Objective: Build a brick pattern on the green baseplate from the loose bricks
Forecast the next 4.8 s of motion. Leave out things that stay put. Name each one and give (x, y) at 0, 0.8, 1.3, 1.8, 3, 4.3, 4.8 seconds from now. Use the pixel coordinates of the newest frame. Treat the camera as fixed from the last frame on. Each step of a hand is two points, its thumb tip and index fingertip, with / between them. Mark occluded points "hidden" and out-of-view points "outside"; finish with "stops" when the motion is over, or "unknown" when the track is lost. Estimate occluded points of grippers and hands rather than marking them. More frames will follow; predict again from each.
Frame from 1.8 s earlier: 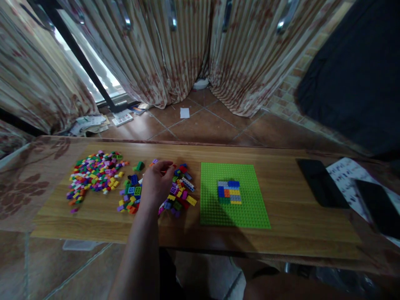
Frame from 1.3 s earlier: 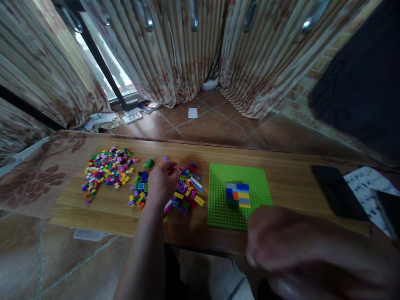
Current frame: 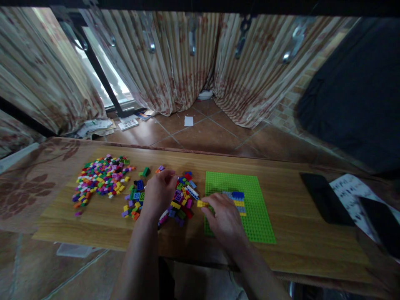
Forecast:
yellow rectangular brick: (202, 203) (229, 192) stops
left hand: (177, 177)/(176, 175) (223, 188)/(227, 186) (226, 190)/(230, 191) (226, 190)/(231, 192) (220, 185)/(223, 182) (242, 198)/(253, 197) (240, 199)/(251, 196)
right hand: (205, 206)/(202, 204) (233, 195)/(228, 191) (248, 188)/(242, 185) (237, 188)/(234, 190) (246, 184)/(240, 185) (233, 195)/(228, 189) unknown

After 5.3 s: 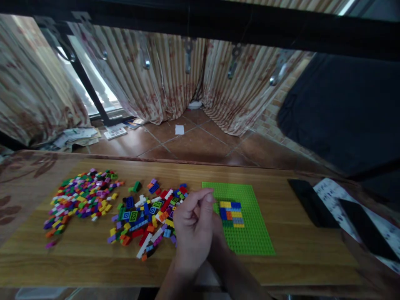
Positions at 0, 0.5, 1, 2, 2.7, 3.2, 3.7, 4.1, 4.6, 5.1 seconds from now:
long light blue brick: (190, 209) (192, 212) (214, 198) (230, 207) (226, 208) stops
left hand: (211, 198)/(215, 194) (194, 188)/(194, 185) (211, 196)/(210, 193) (229, 204)/(226, 210) (218, 209)/(219, 205) (219, 210)/(222, 209) (220, 209)/(223, 211) stops

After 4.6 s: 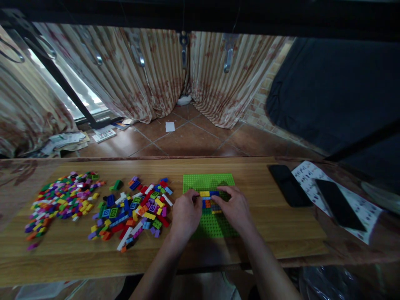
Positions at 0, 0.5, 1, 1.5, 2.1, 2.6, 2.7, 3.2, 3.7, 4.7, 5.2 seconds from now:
left hand: (199, 199)/(201, 198) (199, 197)/(201, 199) (196, 197)/(201, 201) (194, 195)/(197, 191) (193, 196)/(198, 191) (193, 197)/(198, 193) (193, 197)/(198, 193) (195, 198)/(201, 195) (195, 198)/(200, 195) (198, 208)/(200, 202) (199, 208)/(200, 204)
right hand: (214, 195)/(216, 189) (213, 194)/(215, 192) (220, 190)/(218, 187) (213, 197)/(209, 187) (206, 199)/(201, 192) (205, 200)/(201, 192) (205, 200)/(201, 193) (205, 201)/(200, 194) (217, 190)/(213, 184) (220, 190)/(217, 189) (216, 192)/(213, 189)

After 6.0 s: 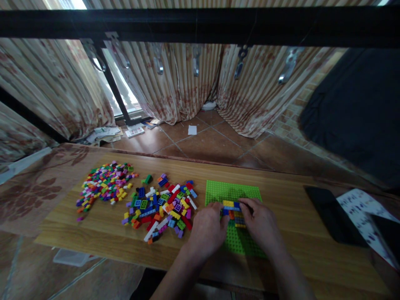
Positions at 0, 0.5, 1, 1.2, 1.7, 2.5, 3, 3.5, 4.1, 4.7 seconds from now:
left hand: (226, 217)/(225, 214) (225, 216)/(224, 213) (225, 217)/(223, 214) (225, 216)/(223, 214) (225, 216)/(223, 214) (224, 216)/(224, 215) (224, 217)/(224, 215) (225, 217)/(224, 216) (225, 218)/(224, 215) (199, 195)/(202, 193)
right hand: (243, 203)/(237, 201) (240, 203)/(238, 203) (236, 204)/(237, 203) stops

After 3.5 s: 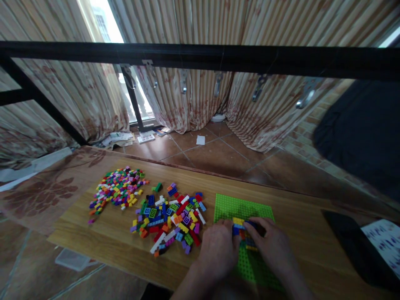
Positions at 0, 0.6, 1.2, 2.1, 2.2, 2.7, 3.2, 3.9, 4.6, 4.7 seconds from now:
long light blue brick: (156, 223) (156, 223) (156, 223) hidden hidden hidden hidden (241, 227) stops
left hand: (236, 236)/(234, 234) (236, 237)/(234, 233) (210, 209)/(213, 206) (153, 226)/(160, 224) (156, 225)/(162, 222) (162, 223)/(164, 225) (178, 210)/(176, 211) (238, 221)/(234, 224) (236, 225)/(237, 229) (238, 225)/(238, 231)
right hand: (247, 222)/(247, 223) (244, 223)/(248, 223) (246, 223)/(248, 222) (248, 221)/(249, 221) (248, 221)/(249, 221) (255, 219)/(250, 219) (261, 217)/(255, 218) (247, 234)/(240, 228) (248, 233)/(243, 232) (247, 234)/(241, 231)

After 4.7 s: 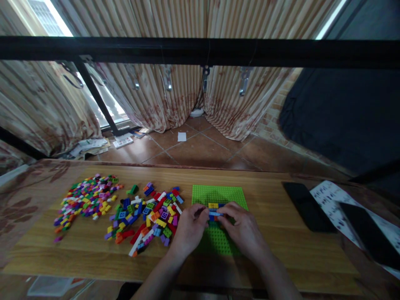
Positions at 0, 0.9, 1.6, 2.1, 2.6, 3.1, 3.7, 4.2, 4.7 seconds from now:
left hand: (210, 210)/(212, 215) (196, 203)/(199, 205) (191, 205)/(194, 208) (205, 213)/(209, 214) (207, 214)/(211, 216) (208, 214)/(213, 217) (207, 217)/(212, 216) (207, 217)/(210, 217) (212, 214)/(215, 215)
right hand: (219, 216)/(215, 215) (216, 214)/(213, 215) (218, 213)/(215, 213) (223, 212)/(218, 211) (221, 213)/(217, 212) (215, 216)/(210, 216) (220, 214)/(216, 213) (226, 209)/(223, 209) (228, 211)/(224, 211)

